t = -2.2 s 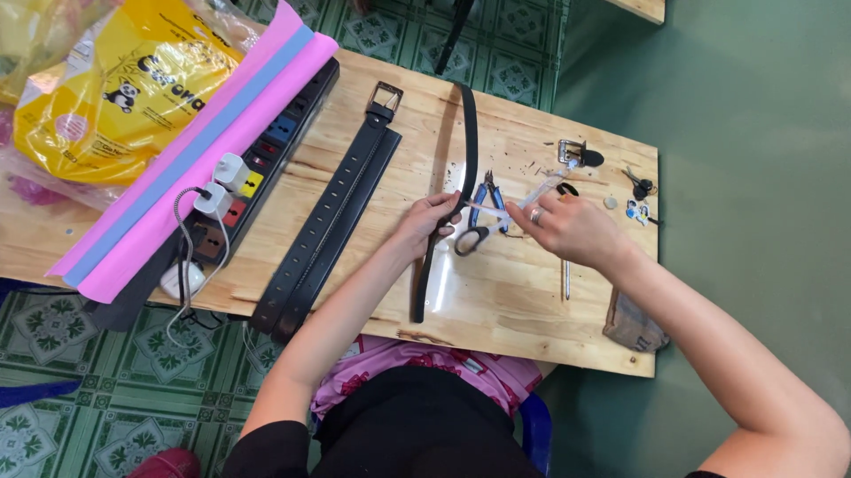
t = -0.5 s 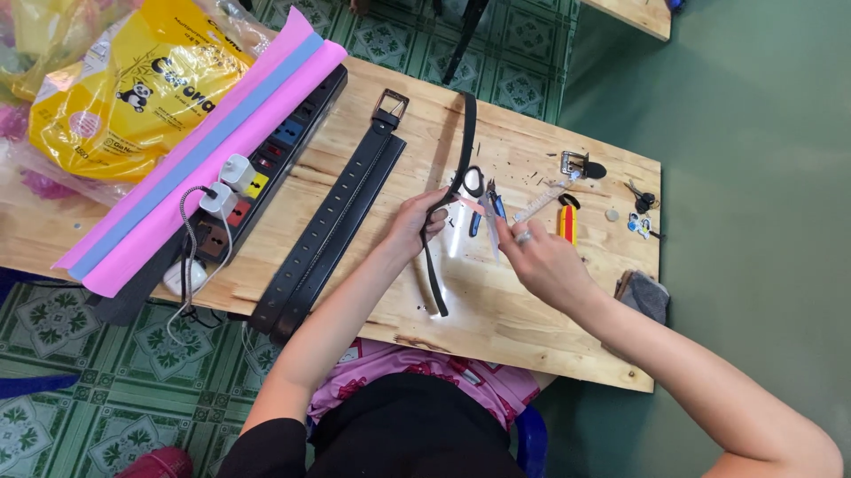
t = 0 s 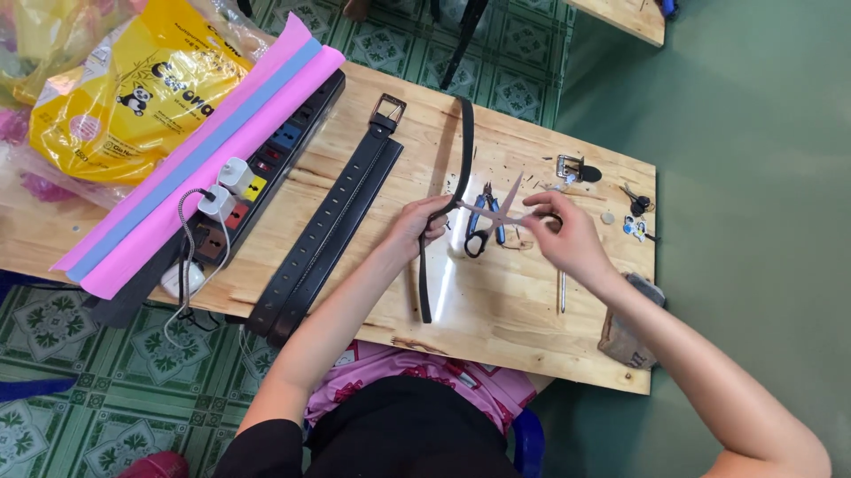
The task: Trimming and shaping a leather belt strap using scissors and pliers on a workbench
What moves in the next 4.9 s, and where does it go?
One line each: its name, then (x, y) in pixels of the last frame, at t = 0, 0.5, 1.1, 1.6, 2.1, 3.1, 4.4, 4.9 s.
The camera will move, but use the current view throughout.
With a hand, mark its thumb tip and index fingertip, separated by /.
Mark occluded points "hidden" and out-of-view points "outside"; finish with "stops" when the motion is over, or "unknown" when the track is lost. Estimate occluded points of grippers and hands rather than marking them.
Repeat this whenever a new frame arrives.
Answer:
narrow black leather strap: (457, 198) (443, 195) (444, 198) (443, 195) (440, 191) (441, 197) stops
black-handled scissors: (499, 219) (486, 213) (481, 213) (482, 214) (476, 216) (483, 214) (486, 209) (484, 219)
left hand: (454, 199)/(456, 198) (437, 186)/(443, 190) (442, 187)/(446, 195) (440, 184)/(443, 192) (435, 179)/(438, 188) (442, 185)/(445, 192) stops
right hand: (523, 222)/(524, 201) (521, 215)/(511, 209) (505, 221)/(506, 212) (503, 222)/(504, 215) (487, 236)/(477, 233) (509, 207)/(504, 227) (513, 232)/(499, 213) (504, 222)/(500, 231)

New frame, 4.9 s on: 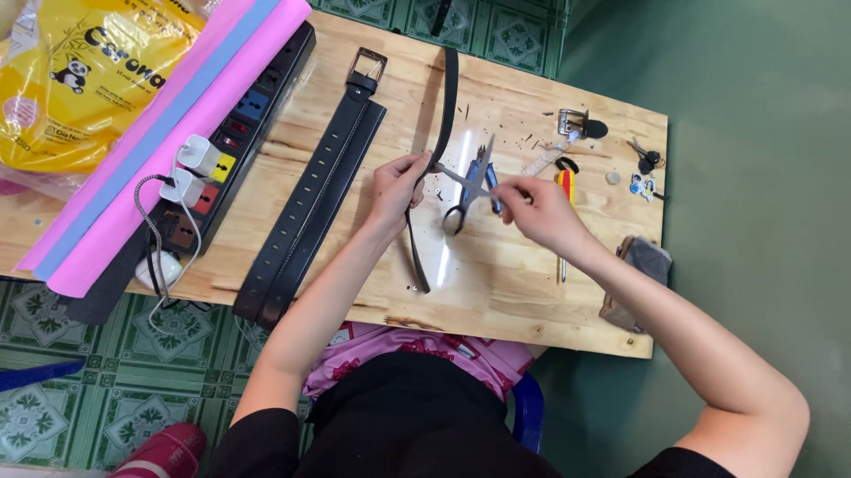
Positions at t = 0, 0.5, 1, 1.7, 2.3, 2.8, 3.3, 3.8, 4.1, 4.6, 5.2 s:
narrow black leather strap: (432, 163) (435, 163) (448, 164) (462, 168) (426, 163) (434, 161) (437, 156) (438, 155) (429, 159) (425, 159) (437, 158)
black-handled scissors: (475, 189) (483, 188) (488, 209) (499, 228) (534, 143) (510, 147) stops
left hand: (431, 152)/(433, 163) (434, 151)/(438, 160) (435, 150)/(445, 158) (462, 178)/(460, 177) (423, 141)/(431, 157) (430, 147)/(435, 158) (438, 151)/(435, 160) (445, 155)/(442, 157) (435, 154)/(437, 160) (430, 164)/(434, 153) (446, 164)/(443, 154)
right hand: (498, 190)/(494, 200) (505, 202)/(509, 201) (513, 219)/(489, 229) (511, 247)/(516, 248) (540, 182)/(545, 166) (516, 172)/(532, 156) (475, 185)/(490, 172) (453, 194)/(476, 170) (471, 200)/(484, 165) (482, 204)/(488, 167) (482, 187)/(501, 157)

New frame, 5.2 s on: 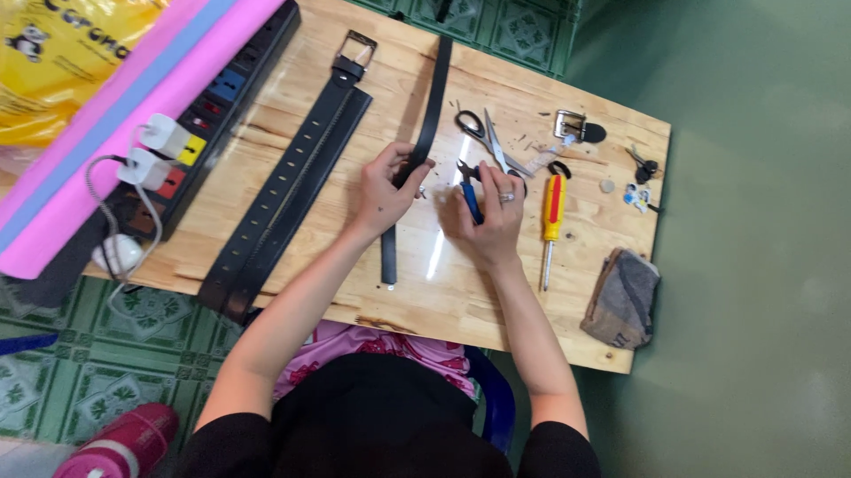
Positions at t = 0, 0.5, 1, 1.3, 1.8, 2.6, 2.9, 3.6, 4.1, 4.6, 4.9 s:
narrow black leather strap: (416, 159) (441, 171) (444, 173) (442, 173) (444, 175) (445, 173) (442, 173) (436, 171) (445, 180) stops
left hand: (425, 167)/(422, 155) (441, 184)/(443, 176) (438, 184)/(441, 181) (435, 187)/(438, 181) (440, 190)/(445, 185) (443, 186)/(449, 181) (440, 184)/(446, 179) (434, 179)/(441, 172) (437, 189)/(447, 181) stops
right hand: (460, 194)/(481, 163) (451, 201)/(470, 178) (453, 198)/(468, 177) (450, 198)/(461, 176) (451, 199)/(464, 180) (453, 196)/(471, 175) (452, 195)/(468, 175) (469, 190)/(486, 172) (463, 199)/(479, 178) (456, 202)/(468, 181) (459, 207)/(473, 183)

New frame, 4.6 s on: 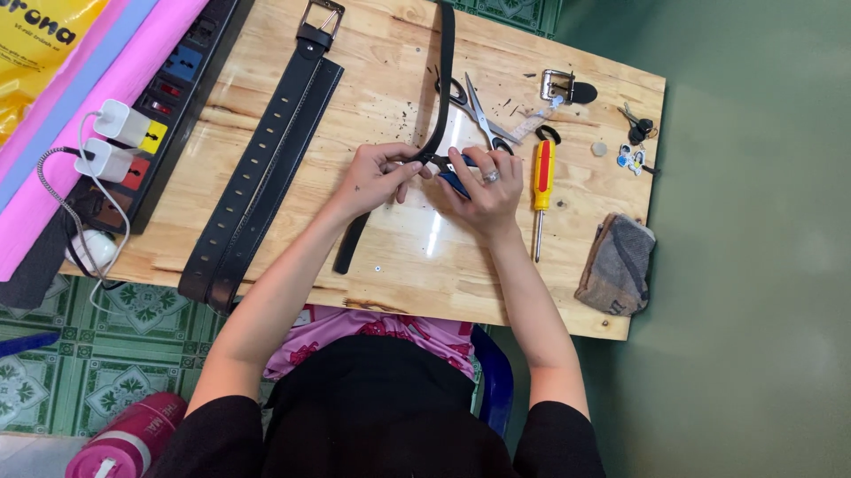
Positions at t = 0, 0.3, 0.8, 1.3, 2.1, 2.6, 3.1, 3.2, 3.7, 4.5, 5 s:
narrow black leather strap: (427, 151) (427, 152) (425, 148) (424, 150) (419, 143) (420, 144) (408, 144) (409, 143) (422, 148) (423, 149) (414, 148)
blue-handled cutting pliers: (455, 170) (458, 173) (456, 166) (451, 168) (475, 160) (480, 154) (477, 157) (473, 159) (454, 166) (447, 168) (466, 163)
left hand: (417, 167)/(428, 157) (421, 164)/(432, 155) (420, 160)/(428, 152) (418, 162)/(427, 155) (412, 151)/(424, 129) (410, 146)/(423, 128) (417, 150)/(414, 133) (418, 149)/(413, 134) (426, 160)/(418, 145) stops
right hand: (437, 173)/(448, 150) (440, 178)/(454, 152) (439, 170)/(455, 144) (435, 170)/(450, 151) (459, 159)/(482, 137) (467, 155)/(492, 130) (461, 158)/(485, 137) (454, 159)/(482, 135) (437, 172)/(453, 147) (431, 170)/(444, 145) (452, 168)/(471, 143)

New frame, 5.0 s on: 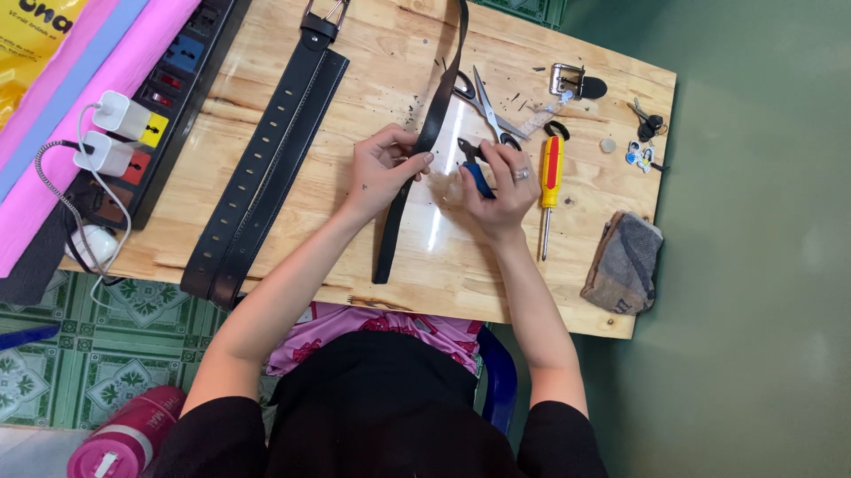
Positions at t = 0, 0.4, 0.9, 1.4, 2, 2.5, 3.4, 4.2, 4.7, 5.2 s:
narrow black leather strap: (422, 147) (428, 147) (431, 148) (428, 146) (425, 146) (426, 146) (433, 149) (439, 146) (429, 147) (431, 150)
blue-handled cutting pliers: (476, 163) (457, 167) (459, 167) (456, 168) (452, 167) (461, 163) (458, 171) (463, 166) (476, 161) (479, 154)
left hand: (430, 154)/(424, 139) (431, 155)/(425, 139) (432, 156)/(427, 141) (429, 154)/(425, 139) (430, 153)/(423, 142) (434, 158)/(427, 134) (435, 165)/(432, 143) (437, 161)/(435, 141) (433, 157)/(429, 137) (435, 168)/(416, 171)
right hand: (461, 169)/(482, 143) (440, 168)/(458, 145) (442, 169)/(460, 144) (439, 170)/(455, 144) (435, 169)/(452, 144) (441, 167)/(462, 140) (439, 174)/(456, 148) (442, 168)/(461, 145) (458, 162)/(476, 140) (463, 155)/(483, 134)

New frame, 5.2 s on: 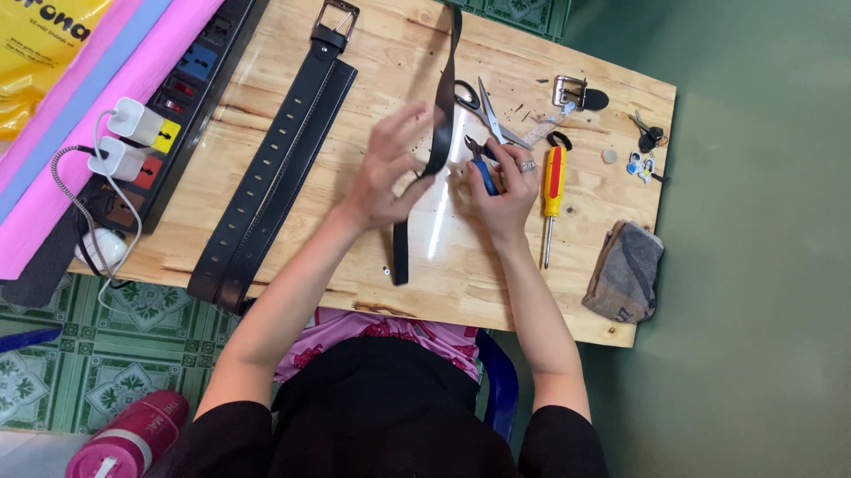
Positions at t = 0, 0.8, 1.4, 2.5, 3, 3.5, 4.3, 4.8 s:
narrow black leather strap: (437, 157) (437, 164) (437, 161) (440, 160) (441, 160) (438, 156) (408, 143) (389, 137)
blue-handled cutting pliers: (484, 161) (476, 183) (470, 185) (471, 185) (473, 185) (469, 184) (482, 174) (477, 168)
left hand: (442, 174)/(423, 177) (440, 165)/(434, 167) (435, 161)/(432, 172) (443, 167)/(439, 169) (443, 165)/(445, 170) (438, 164)/(436, 166) (412, 149)/(404, 139) (393, 130)/(394, 127)
right hand: (468, 162)/(489, 141) (455, 187)/(478, 165) (452, 189)/(469, 167) (455, 188)/(470, 162) (454, 189)/(473, 166) (455, 184)/(470, 164) (461, 174)/(484, 152) (457, 169)/(479, 147)

